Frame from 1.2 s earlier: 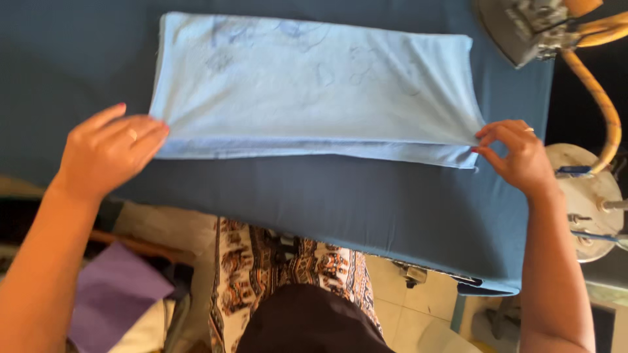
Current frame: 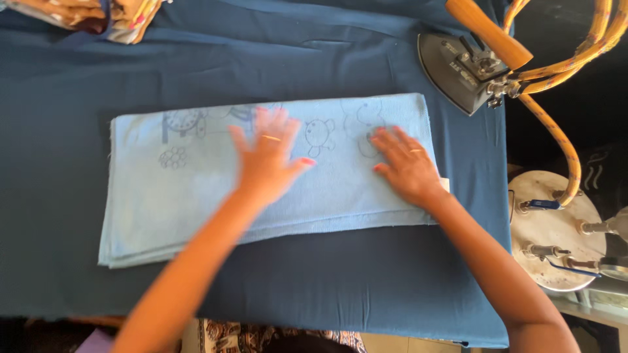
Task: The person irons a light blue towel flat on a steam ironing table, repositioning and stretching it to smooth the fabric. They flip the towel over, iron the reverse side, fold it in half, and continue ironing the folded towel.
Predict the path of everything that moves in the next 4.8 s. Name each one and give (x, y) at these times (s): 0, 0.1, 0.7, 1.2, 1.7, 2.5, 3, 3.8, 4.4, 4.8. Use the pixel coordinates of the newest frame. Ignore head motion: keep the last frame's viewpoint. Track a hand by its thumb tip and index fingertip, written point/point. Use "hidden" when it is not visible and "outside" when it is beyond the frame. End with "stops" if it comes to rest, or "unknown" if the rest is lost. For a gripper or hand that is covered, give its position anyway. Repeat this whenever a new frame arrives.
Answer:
steam iron with orange handle: (469, 64) (469, 64) (466, 67) (415, 150) (392, 132) (312, 163) (265, 145) (194, 141) (179, 175) (186, 201)
left hand: (307, 164)/(290, 124) (355, 167)/(334, 123) (412, 170)/(402, 126) (332, 131)/(327, 107) (139, 192)/(112, 172) (114, 184)/(107, 194) (113, 183)/(105, 194) (111, 183)/(106, 195) (62, 191)/(79, 197) (109, 187)/(97, 176)
right hand: (384, 160)/(384, 133) (415, 137)/(418, 120) (482, 46)/(504, 30) (426, 140)/(439, 121) (401, 122)/(409, 103) (314, 157)/(320, 137) (250, 135)/(272, 119) (161, 121)/(185, 104) (151, 175)/(155, 152) (133, 210)/(169, 183)

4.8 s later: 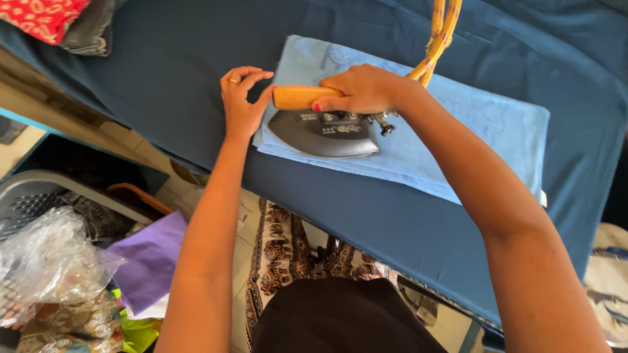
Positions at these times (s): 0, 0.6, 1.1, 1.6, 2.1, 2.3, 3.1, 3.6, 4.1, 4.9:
steam iron with orange handle: (326, 124) (487, 173) (536, 141) (507, 171) (530, 131) (498, 158) (426, 122) (384, 108) (329, 69) (357, 111)
left hand: (272, 89)/(269, 76) (277, 101)/(270, 88) (282, 82)/(279, 65) (292, 131)/(284, 91) (276, 113)/(285, 94) (277, 111)/(285, 93) (272, 109)/(283, 94) (273, 108)/(283, 92) (260, 92)/(253, 67) (273, 107)/(282, 96)
right hand: (315, 106)/(331, 101) (503, 152)/(513, 155) (558, 98)/(575, 115) (518, 156)/(540, 153) (554, 102)/(563, 118) (513, 145)/(521, 136) (432, 101)/(463, 103) (386, 85)/(416, 83) (313, 35)/(340, 31) (355, 83)/(388, 77)

